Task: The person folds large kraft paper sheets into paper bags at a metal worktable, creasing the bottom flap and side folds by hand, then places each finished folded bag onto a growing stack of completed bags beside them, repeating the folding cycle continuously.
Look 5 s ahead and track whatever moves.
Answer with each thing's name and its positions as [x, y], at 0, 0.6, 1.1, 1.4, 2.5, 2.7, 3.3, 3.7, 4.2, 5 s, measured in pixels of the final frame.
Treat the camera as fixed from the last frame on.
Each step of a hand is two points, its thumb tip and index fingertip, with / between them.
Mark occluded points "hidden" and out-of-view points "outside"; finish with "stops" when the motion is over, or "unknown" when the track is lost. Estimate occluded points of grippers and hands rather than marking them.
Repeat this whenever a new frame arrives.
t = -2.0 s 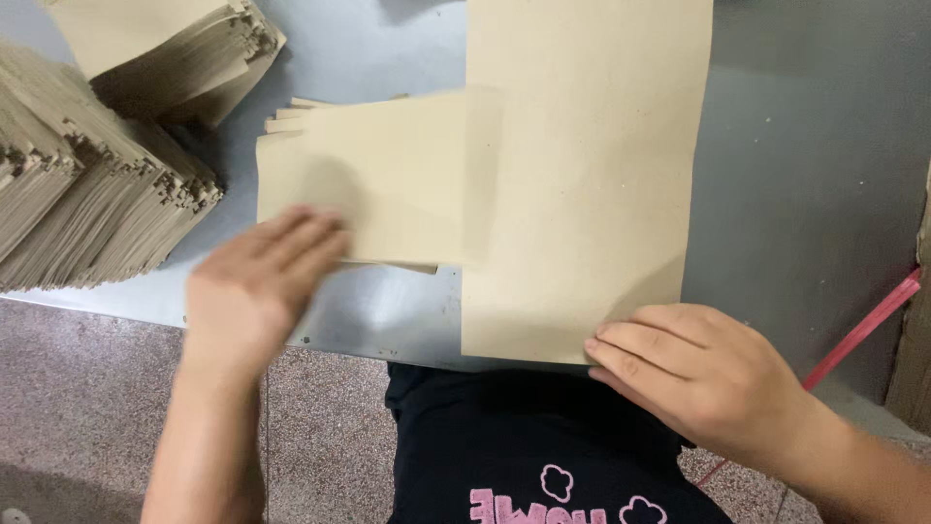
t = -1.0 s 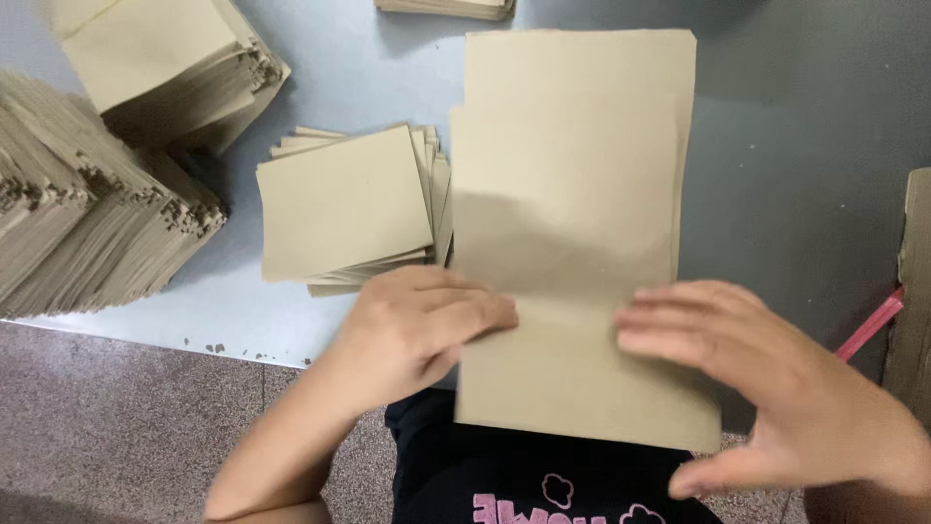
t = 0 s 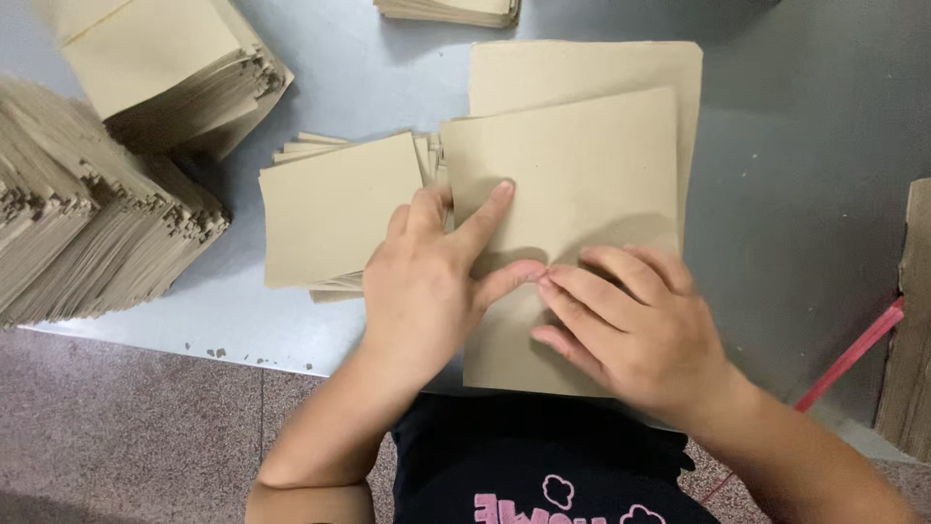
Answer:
kraft paper sheet: [564, 189] [563, 193] [414, 184] [349, 227] stops
kraft paper sheet: [524, 349] [524, 349] [524, 349] [580, 206] [582, 213] [579, 214] [580, 214] [585, 189] [582, 175] [584, 177]
left hand: [535, 276]/[501, 189] [489, 292]/[532, 243] [351, 259]/[382, 224] [372, 318]/[364, 251] [515, 245]/[466, 140] [505, 254]/[465, 139] [508, 253]/[431, 129] [508, 221]/[451, 114] [508, 183]/[507, 160] [519, 286]/[531, 232]
right hand: [547, 329]/[546, 284] [575, 400]/[572, 348] [585, 400]/[575, 350] [587, 393]/[585, 377] [653, 233]/[677, 165] [655, 229]/[657, 184] [693, 260]/[691, 249] [672, 230]/[717, 161] [669, 191]/[684, 165] [662, 350]/[700, 304]

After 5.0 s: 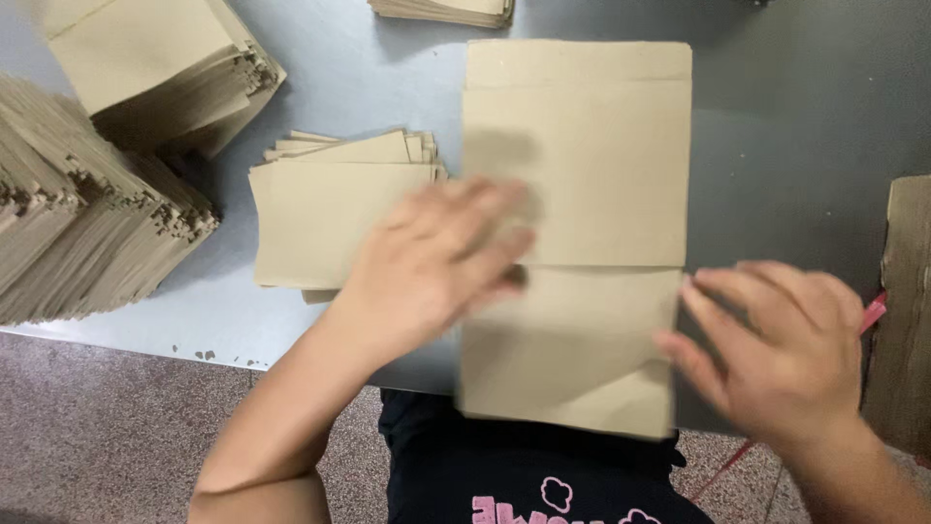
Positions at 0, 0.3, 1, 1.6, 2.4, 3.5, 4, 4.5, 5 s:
kraft paper sheet: [576, 176] [542, 170] [333, 214] stops
kraft paper sheet: [567, 344] [555, 315] [573, 205] [569, 203] [567, 199] [564, 198] [563, 196] [564, 216] [575, 201]
left hand: [512, 285]/[524, 231] [474, 273]/[507, 230] [507, 396]/[506, 357] [504, 387]/[509, 355] [501, 391]/[534, 357] [545, 381]/[528, 363] [528, 383]/[532, 348] [481, 333]/[507, 313] [499, 255]/[457, 195]
right hand: [653, 347]/[689, 302] [590, 447]/[599, 411] [615, 386]/[606, 360] [619, 392]/[602, 356] [622, 382]/[606, 355] [618, 393]/[601, 353] [616, 394]/[598, 353] [615, 397]/[609, 320] [643, 272]/[679, 234]

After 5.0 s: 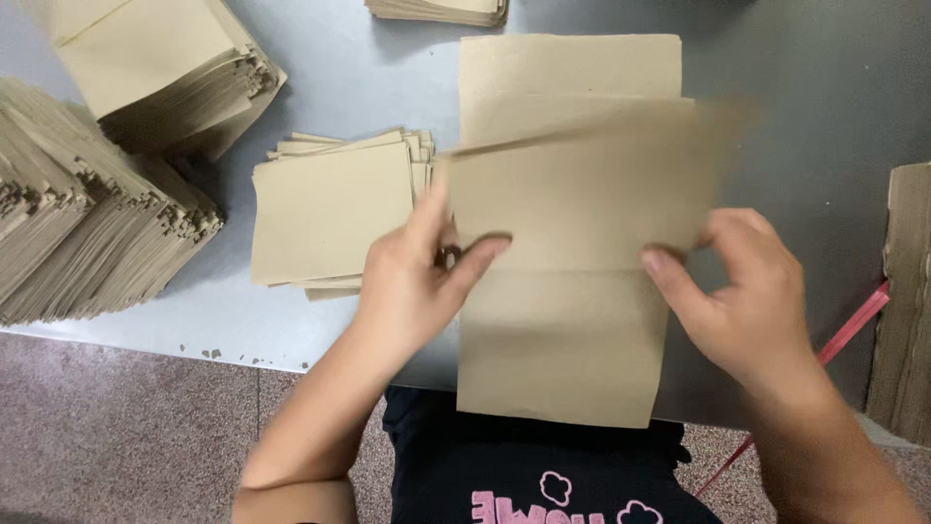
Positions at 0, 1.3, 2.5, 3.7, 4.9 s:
kraft paper sheet: [575, 196] [580, 175] [341, 214] stops
kraft paper sheet: [559, 342] [559, 342] [576, 192] [574, 242] [582, 186]
left hand: [500, 251]/[457, 192] [511, 276]/[543, 236] [496, 379]/[520, 343] [493, 337]/[531, 313] [533, 266]/[504, 193]
right hand: [644, 266]/[681, 227] [588, 399]/[598, 333] [581, 383]/[571, 331] [649, 355]/[640, 315] [561, 326]/[552, 280]

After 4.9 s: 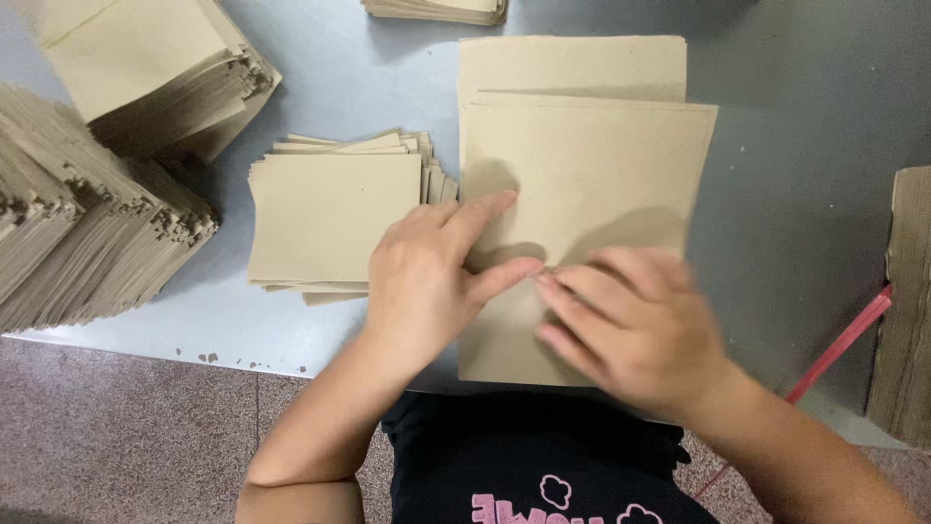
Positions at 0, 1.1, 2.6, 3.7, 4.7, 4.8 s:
kraft paper sheet: [582, 189] [326, 213] [326, 213] [326, 213] hidden hidden
kraft paper sheet: [516, 342] [571, 202] [572, 238] [571, 219] [327, 219] [327, 219]
kraft paper sheet: hidden hidden [570, 94] [570, 94] [570, 94] [571, 202]
left hand: [532, 268]/[503, 195] [380, 306]/[371, 259] [494, 248]/[494, 215] [493, 290]/[460, 179] [499, 393]/[494, 368] [516, 397]/[511, 377]
right hand: [560, 329]/[551, 283] [583, 379]/[579, 362] [632, 285]/[661, 224] [624, 355]/[623, 309] [578, 382]/[576, 358] [577, 394]/[578, 356]

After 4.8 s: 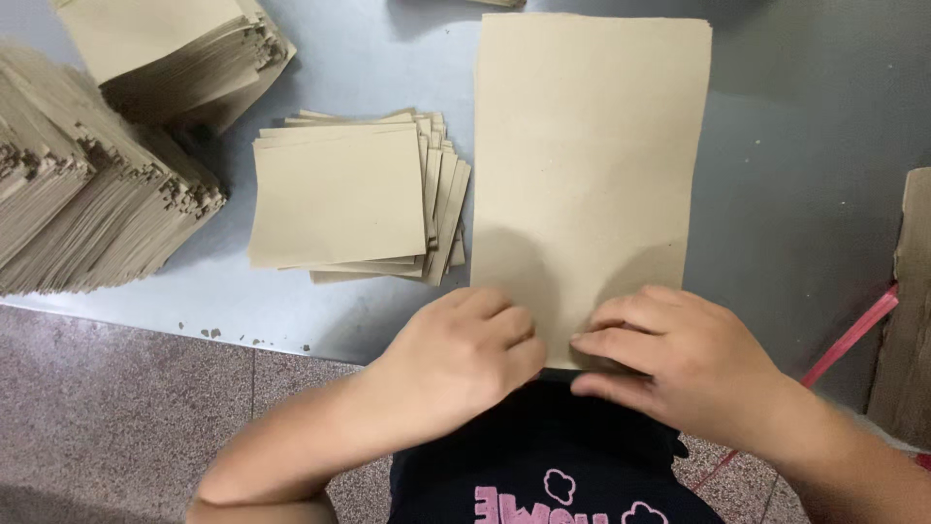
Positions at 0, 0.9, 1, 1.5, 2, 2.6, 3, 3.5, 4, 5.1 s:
kraft paper sheet: [585, 189] [588, 185] [588, 185] [588, 185] [582, 232] [567, 203] [565, 206] [564, 205] [383, 168] [344, 190]
kraft paper sheet: hidden hidden hidden hidden hidden [589, 72] [589, 72] [589, 72] [589, 72] [589, 185]
left hand: [519, 385]/[516, 364] [517, 388]/[517, 326] [517, 381]/[515, 325] [518, 363]/[516, 325] [493, 353]/[536, 314] [502, 264]/[461, 181] [509, 259]/[501, 220] [482, 294]/[469, 202] [333, 261]/[363, 229] [513, 376]/[513, 355]
right hand: [580, 384]/[582, 346] [577, 385]/[606, 337] [575, 379]/[606, 337] [579, 372]/[606, 340] [620, 395]/[594, 365] [645, 267]/[677, 219] [626, 276]/[639, 220] [629, 355]/[648, 300] [582, 379]/[578, 349] [597, 382]/[586, 349]

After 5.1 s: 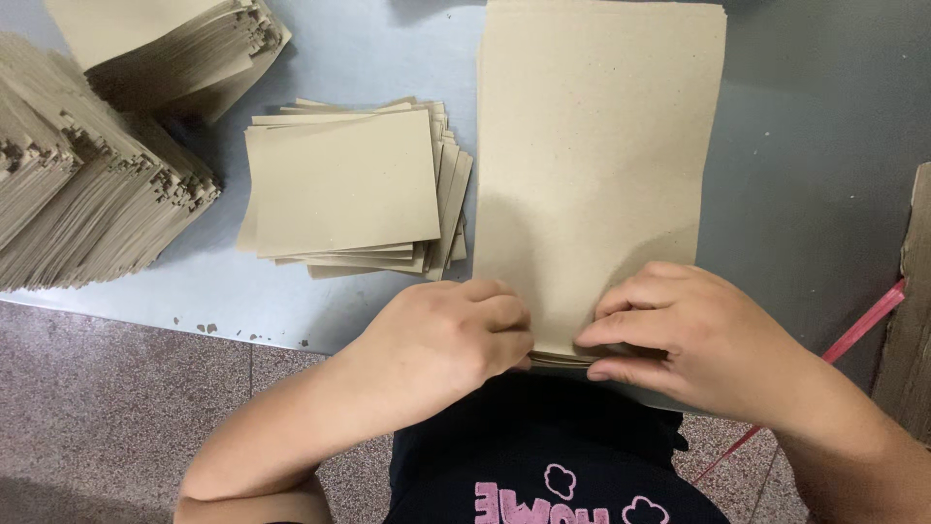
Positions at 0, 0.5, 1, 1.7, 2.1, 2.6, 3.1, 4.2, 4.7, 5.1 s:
kraft paper sheet: [594, 178] [593, 182] [586, 255] [588, 195] [589, 190] [546, 184] [356, 195] stops
kraft paper sheet: hidden hidden hidden [598, 56] [598, 56] [598, 56] [595, 183] [585, 192] [582, 186] [576, 192]
left hand: [515, 371]/[514, 350] [513, 357]/[531, 324] [493, 311]/[535, 294] [508, 241]/[510, 211] [500, 277]/[472, 190] [460, 281]/[492, 241] [478, 352]/[477, 296] [503, 243]/[454, 148] [506, 223]/[498, 183] [500, 241]/[449, 122]
right hand: [599, 377]/[588, 344] [597, 370]/[584, 334] [678, 410]/[653, 345] [639, 242]/[688, 186] [633, 313]/[636, 296] [589, 373]/[590, 338] [593, 375]/[596, 340] [660, 247]/[724, 161] [655, 220]/[683, 162] [665, 190]/[663, 158]

